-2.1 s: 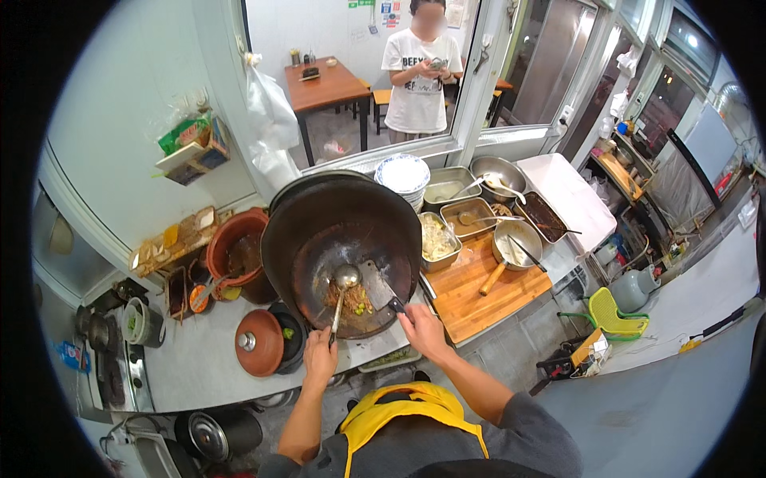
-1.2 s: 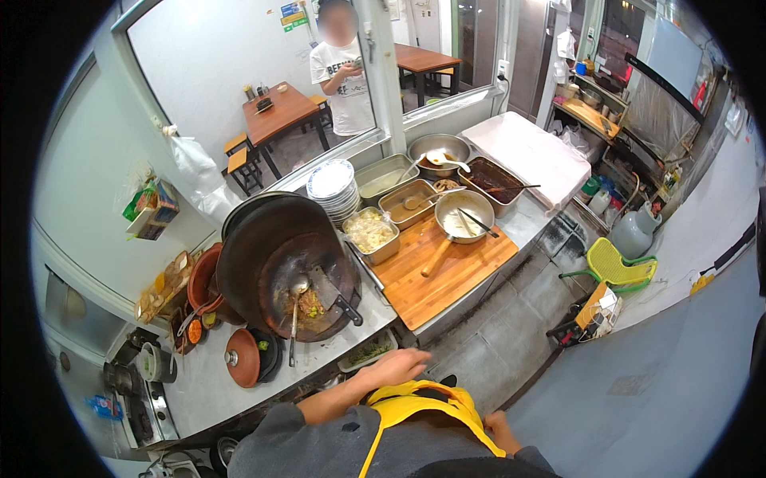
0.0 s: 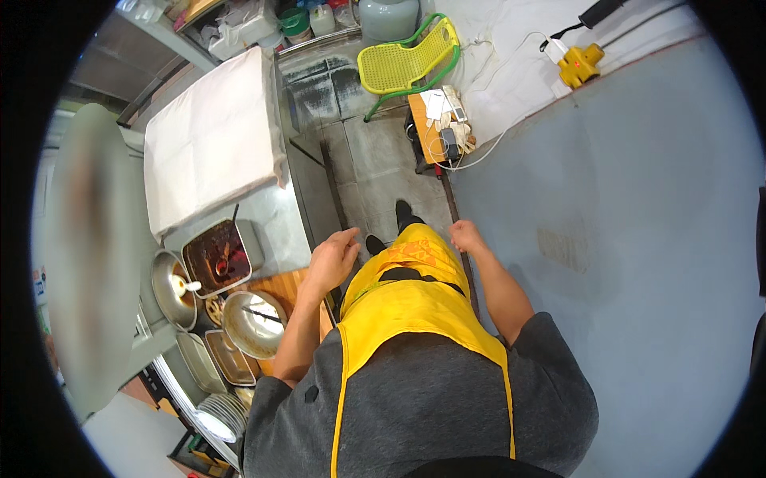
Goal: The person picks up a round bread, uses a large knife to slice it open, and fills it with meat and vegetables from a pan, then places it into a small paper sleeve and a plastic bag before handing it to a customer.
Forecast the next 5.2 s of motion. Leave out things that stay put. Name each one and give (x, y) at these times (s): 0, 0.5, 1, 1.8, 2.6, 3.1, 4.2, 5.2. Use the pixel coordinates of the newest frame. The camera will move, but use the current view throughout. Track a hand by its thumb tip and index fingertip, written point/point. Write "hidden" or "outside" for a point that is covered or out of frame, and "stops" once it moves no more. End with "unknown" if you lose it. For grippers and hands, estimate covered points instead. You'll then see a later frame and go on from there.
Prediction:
left hand: (356, 247)/(355, 231) (339, 148)/(339, 137) (334, 96)/(334, 90) (276, 45)/(275, 46) (266, 98)/(265, 105) (209, 81)/(210, 83) (222, 70)/(221, 70) (225, 82)/(222, 87)
right hand: (451, 229)/(451, 233) (442, 178)/(444, 185) (435, 151)/(439, 156) (379, 48)/(383, 48) (338, 22)/(340, 22) (291, 28)/(298, 30) (285, 22)/(290, 26) (293, 28)/(293, 30)

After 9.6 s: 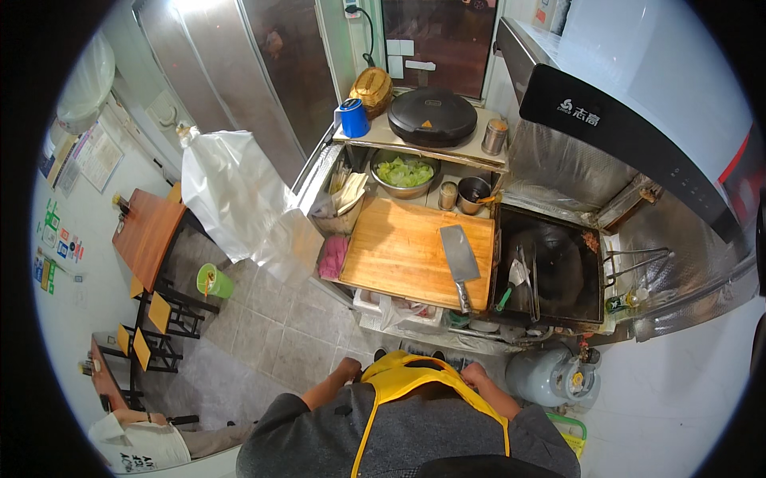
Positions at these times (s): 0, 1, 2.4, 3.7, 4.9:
metal tongs: (530, 284) (527, 278) (532, 286) (448, 193) (467, 235)
round black electric griddle lid: (432, 114) (432, 114) (432, 114) (440, 100) (437, 121)
round flatbread: hidden hidden hidden (446, 125) (414, 230)
left hand: (356, 375)/(352, 376) (362, 361)/(363, 363) (363, 10)/outside (437, 102)/(435, 95) (416, 222)/(424, 225)
right hand: (462, 375)/(464, 380) (525, 298)/(536, 298) (526, 298)/(515, 302) (444, 190)/(437, 196) (453, 259)/(465, 257)

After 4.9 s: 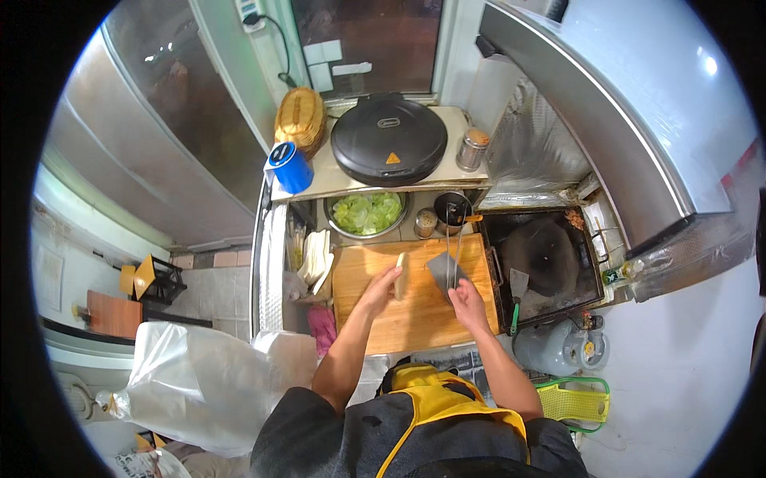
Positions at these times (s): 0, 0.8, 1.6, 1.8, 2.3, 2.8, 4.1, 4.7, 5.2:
round flatbread: (400, 276) (574, 405) outside outside outside outside hidden hidden outside
left hand: (401, 270)/(406, 263) (580, 395)/(581, 394) outside outside outside outside unknown
right hand: (450, 292)/(460, 282) (578, 420)/(575, 419) outside outside outside outside outside stops

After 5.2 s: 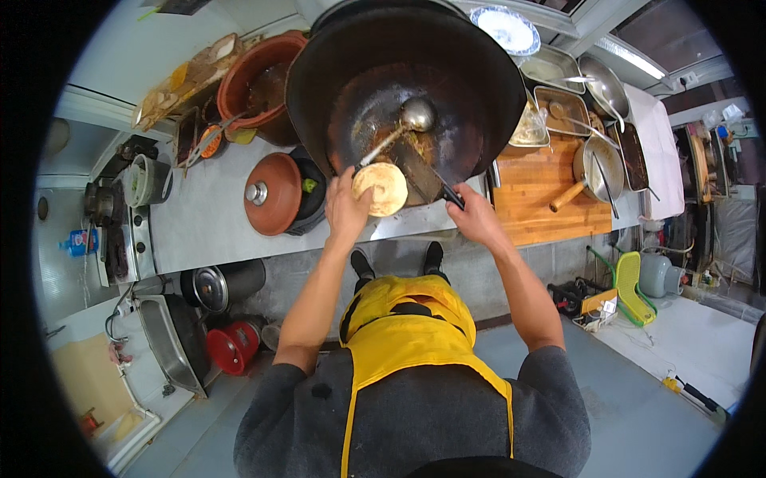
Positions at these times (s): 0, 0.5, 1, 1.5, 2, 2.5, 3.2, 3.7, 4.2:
black-handled cleaver: (423, 173) (424, 176) (424, 183) (418, 186) (418, 214) (407, 202) (401, 200) (404, 224) (397, 216)
round flatbread: (379, 189) (389, 194) (387, 192) (382, 196) (381, 197) (382, 191) (381, 192) (383, 192) (362, 193)
left hand: (367, 190)/(356, 173) (396, 217)/(403, 184) (399, 195)/(389, 164) (402, 197)/(389, 165) (408, 199)/(388, 166) (415, 201)/(387, 162) (395, 219)/(372, 185) (395, 214)/(366, 179) (330, 196)/(343, 186)
right hand: (450, 204)/(455, 196) (450, 208)/(451, 206) (448, 221)/(444, 225) (436, 225)/(435, 227) (432, 254)/(431, 256) (410, 241)/(407, 246) (403, 234)/(400, 238) (412, 247)/(413, 252) (422, 246)/(424, 256)

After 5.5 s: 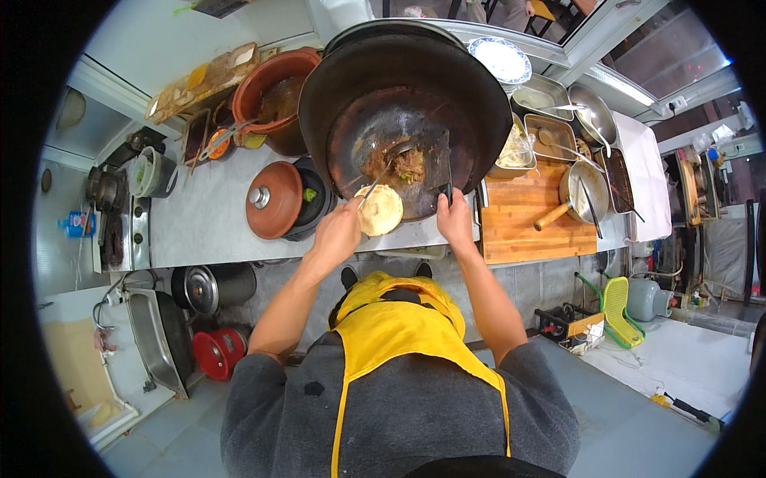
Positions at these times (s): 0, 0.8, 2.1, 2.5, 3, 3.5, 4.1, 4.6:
steel ladle: (385, 171) (373, 163) (362, 175) (372, 168) (382, 162) (379, 155) (375, 161) (375, 161)
black-handled cleaver: (443, 166) (421, 186) (433, 164) (409, 177) (427, 197) (421, 190) (432, 212) (398, 231)
round flatbread: (378, 209) (378, 209) (378, 209) (378, 209) (378, 209) (378, 209) (375, 205) (362, 209)
left hand: (354, 216)/(358, 195) (354, 212)/(353, 194) (349, 215)/(348, 196) (349, 218)/(350, 200) (355, 211)/(355, 197) (347, 209)/(349, 187) (386, 220)/(374, 210) (338, 226)/(343, 224)
right hand: (442, 194)/(448, 192) (444, 220)/(447, 223) (444, 199)/(452, 187) (434, 211)/(439, 204) (444, 228)/(443, 239) (435, 217)/(436, 230) (447, 240)/(450, 256) (418, 256)/(426, 259)

